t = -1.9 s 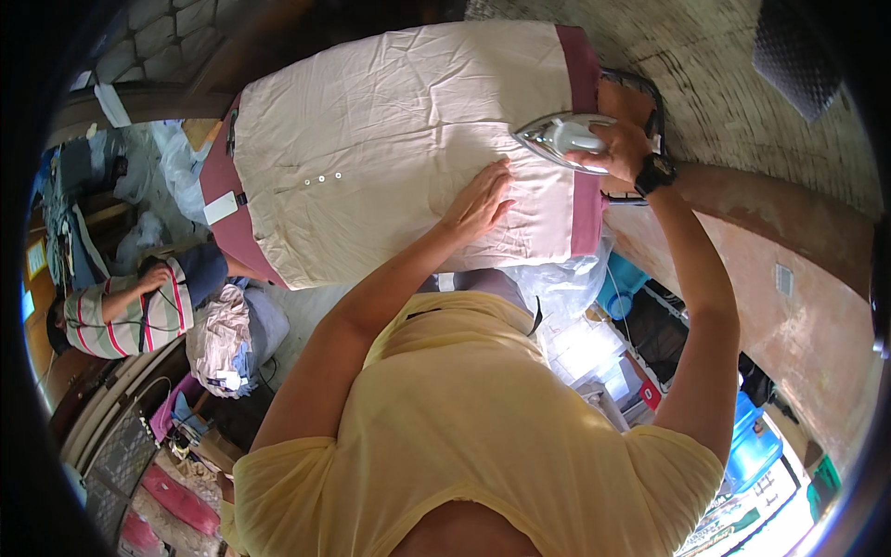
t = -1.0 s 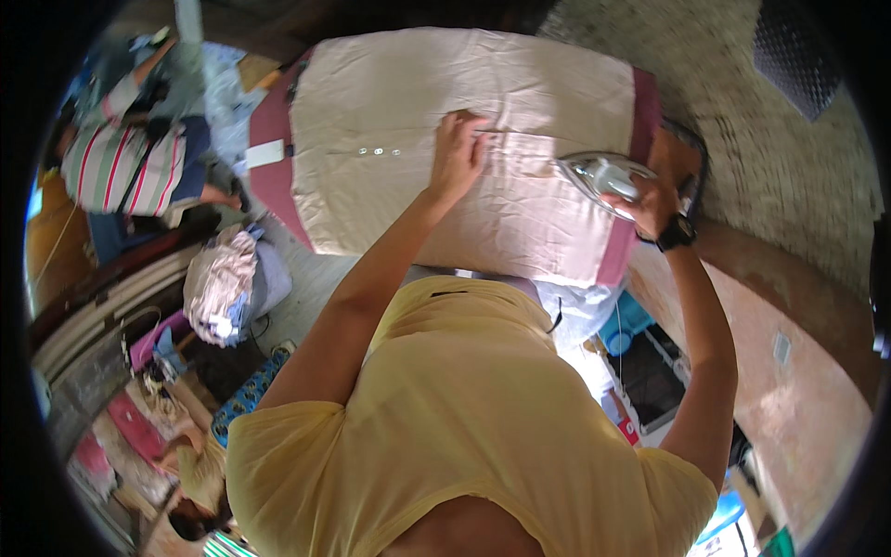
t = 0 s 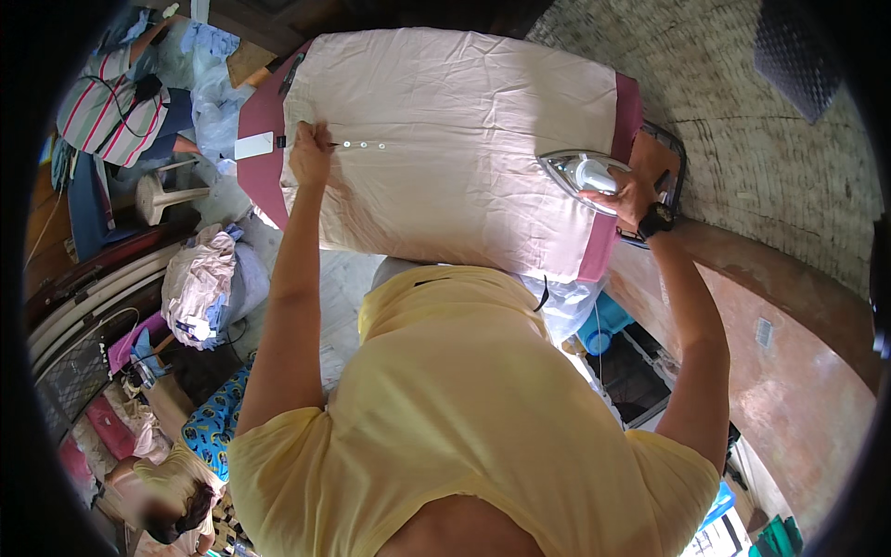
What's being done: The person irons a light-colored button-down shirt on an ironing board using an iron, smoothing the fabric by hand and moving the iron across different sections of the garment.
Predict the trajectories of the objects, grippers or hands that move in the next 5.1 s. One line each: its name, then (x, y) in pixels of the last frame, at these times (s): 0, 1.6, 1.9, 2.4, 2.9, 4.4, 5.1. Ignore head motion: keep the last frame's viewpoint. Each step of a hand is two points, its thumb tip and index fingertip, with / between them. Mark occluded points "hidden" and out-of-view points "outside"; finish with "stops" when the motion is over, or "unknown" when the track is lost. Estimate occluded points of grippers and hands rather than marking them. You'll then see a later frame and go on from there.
silver and white clothes iron: (592, 178) (500, 141) (519, 161) (422, 143) (567, 163) (372, 119) (336, 115)
light pink button-down shirt: (451, 150) (449, 148) (445, 144) (453, 155) (451, 148) (424, 151) (411, 154)
left hand: (325, 125)/(311, 132) (319, 124)/(307, 134) (320, 123)/(308, 133) (319, 122)/(307, 131) (318, 123)/(306, 132) (321, 123)/(314, 127) (314, 158)/(302, 158)
right hand: (592, 191)/(600, 178) (495, 166)/(521, 141) (512, 184)/(531, 153) (406, 133)/(434, 140) (578, 153)/(581, 161) (360, 133)/(378, 99) (322, 135)/(342, 99)

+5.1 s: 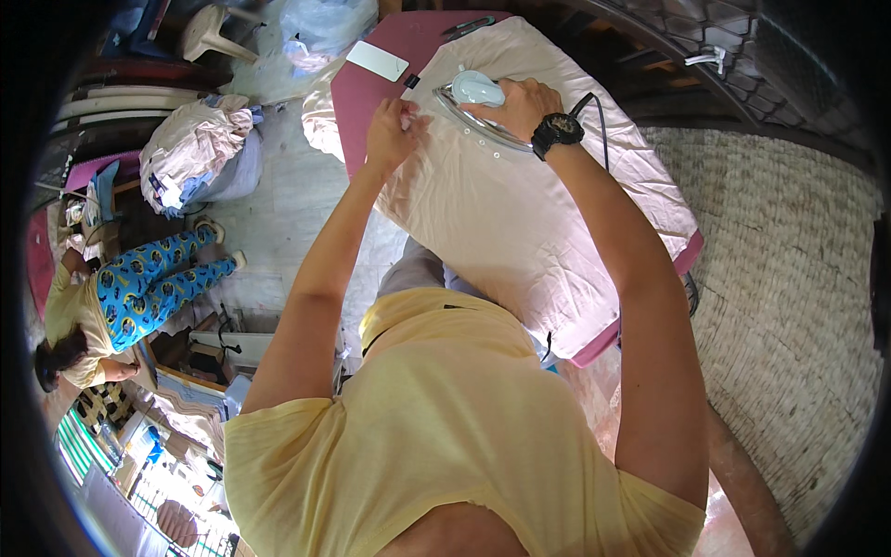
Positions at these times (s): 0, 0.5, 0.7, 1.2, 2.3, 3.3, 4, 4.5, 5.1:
silver and white clothes iron: (490, 106) (485, 106) (487, 105) (489, 104) (550, 218) (470, 186) (467, 189) (460, 176) (441, 168)
left hand: (424, 119)/(412, 110) (426, 129)/(411, 112) (427, 128)/(412, 111) (426, 125)/(411, 112) (431, 145)/(448, 125) (426, 140)/(437, 127) (425, 143)/(441, 133) (417, 136)/(435, 133) (418, 123)/(420, 114)
right hand: (467, 116)/(501, 94) (464, 115)/(503, 95) (464, 114)/(500, 95) (465, 108)/(499, 91) (532, 223)/(566, 216) (448, 166)/(486, 176) (446, 171)/(482, 184) (437, 165)/(476, 173) (421, 157)/(455, 172)

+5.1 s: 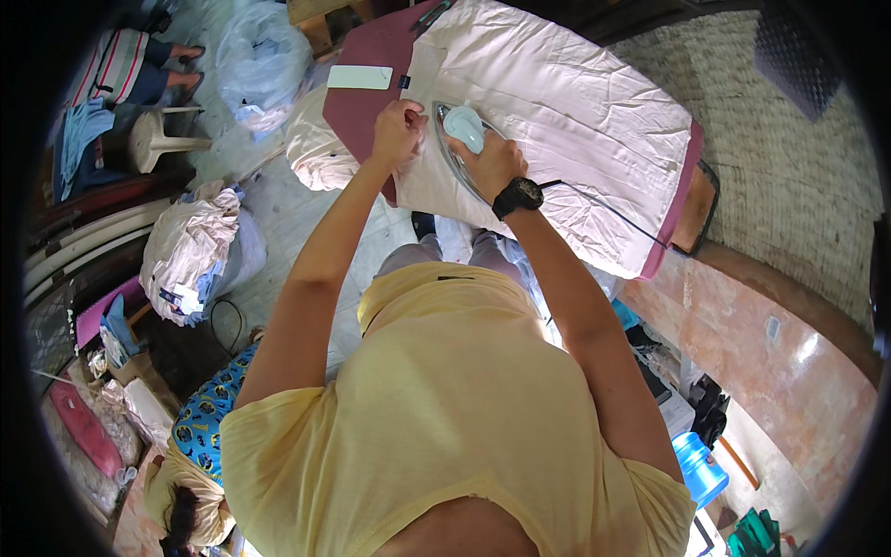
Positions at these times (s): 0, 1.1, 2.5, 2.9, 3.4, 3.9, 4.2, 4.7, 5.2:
silver and white clothes iron: (469, 146) (469, 152) (495, 159) (509, 170) (506, 165) (617, 176) (609, 172) (580, 154) (566, 149)
light pink button-down shirt: (540, 131) (543, 130) (548, 134) (548, 134) (548, 134) (549, 135) (550, 133) (559, 132) (557, 132)
left hand: (421, 118)/(419, 109) (424, 106)/(416, 109) (460, 111)/(474, 86) (463, 112)/(476, 85) (463, 111)/(477, 86) (436, 111)/(419, 104) (435, 109)/(419, 110) (427, 104)/(418, 98) (428, 104)/(417, 100)
right hand: (449, 142)/(481, 146) (452, 148)/(473, 148) (479, 153)/(501, 162) (492, 165)/(510, 181) (492, 149)/(511, 163) (629, 159)/(630, 183) (608, 170)/(613, 167) (570, 161)/(582, 153) (549, 153)/(565, 145)

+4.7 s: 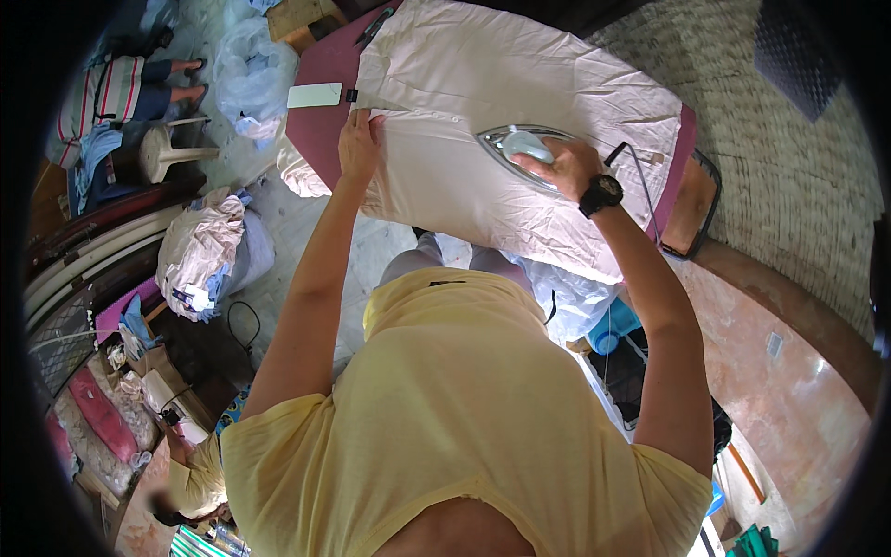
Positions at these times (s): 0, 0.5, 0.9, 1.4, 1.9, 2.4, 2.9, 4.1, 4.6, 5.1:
silver and white clothes iron: (535, 152) (515, 148) (502, 147) (623, 187) (584, 167) (618, 174) (558, 155) (632, 180) (607, 166) (568, 148)
left hand: (379, 115)/(371, 110) (382, 114)/(373, 111) (383, 115)/(370, 113) (383, 111)/(369, 107) (392, 87)/(375, 89) (386, 88)/(375, 93) (395, 92)/(382, 94) (391, 90)/(379, 94) stops
right hand: (519, 161)/(540, 150) (491, 155)/(519, 143) (482, 152)/(509, 146) (636, 182)/(639, 190) (574, 179)/(597, 164) (608, 189)/(630, 171) (547, 172)/(566, 156) (643, 170)/(644, 185) (625, 158)/(625, 168) (581, 134)/(580, 144)

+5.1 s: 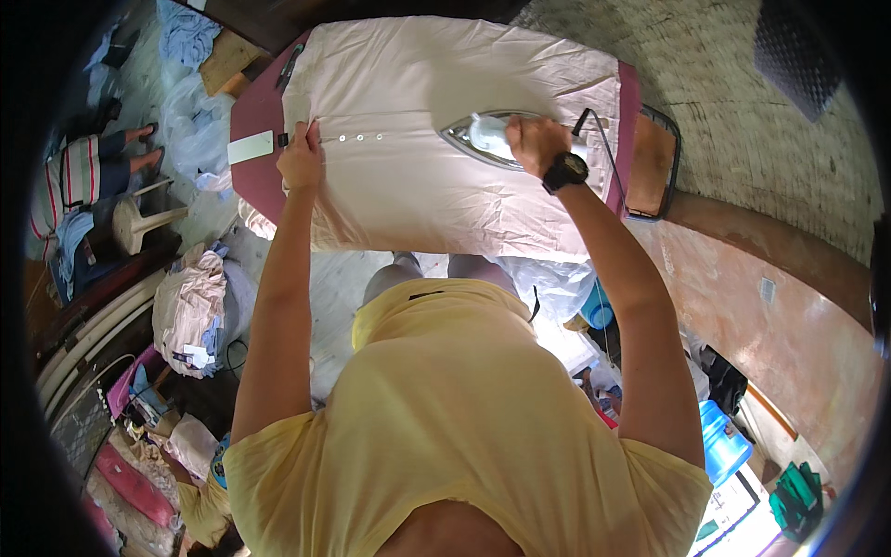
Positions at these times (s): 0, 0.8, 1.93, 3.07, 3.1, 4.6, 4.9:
silver and white clothes iron: (501, 138) (442, 126) (541, 150) (590, 153) (590, 150) (667, 185) (667, 185)
left hand: (315, 125)/(306, 133) (315, 125)/(306, 130) (357, 127)/(348, 113) (484, 165)/(492, 130) (484, 165)/(492, 131) (308, 91)/(289, 87) (312, 95)/(301, 97)
right hand: (509, 120)/(514, 130) (438, 105)/(443, 112) (515, 143)/(543, 136) (574, 124)/(579, 144) (575, 120)/(580, 138) (596, 116)/(606, 123) (590, 120)/(595, 122)

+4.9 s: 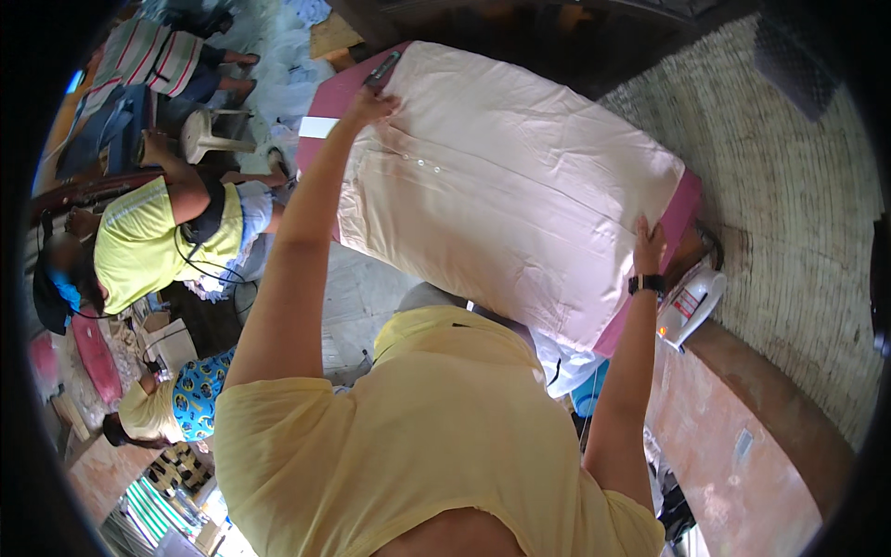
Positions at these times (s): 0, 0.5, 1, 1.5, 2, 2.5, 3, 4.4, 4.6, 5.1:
silver and white clothes iron: (691, 306) (691, 306) (691, 306) (691, 306) (691, 306) (691, 306) (691, 306) (605, 330) (623, 296) (609, 259)
light pink button-down shirt: (504, 184) (527, 169) (545, 193) (555, 205) (519, 184) (519, 183) (527, 195) (511, 186) stops
left hand: (396, 99)/(386, 96) (420, 35)/(402, 26) (649, 143)/(673, 153) (682, 162)/(686, 152) (534, 258)/(548, 246) (357, 221)/(347, 214) (449, 272)/(449, 252) (533, 309)/(557, 294) (534, 309)/(561, 296) (531, 314)/(552, 296)
right hand: (643, 217)/(648, 221) (686, 177)/(701, 179) (596, 301)/(603, 310) (593, 315)/(591, 326) (598, 313)/(603, 321) (613, 312)/(613, 308) (603, 321)/(608, 314) (606, 321)/(613, 328) (632, 280)/(645, 290) (615, 251)/(629, 251)

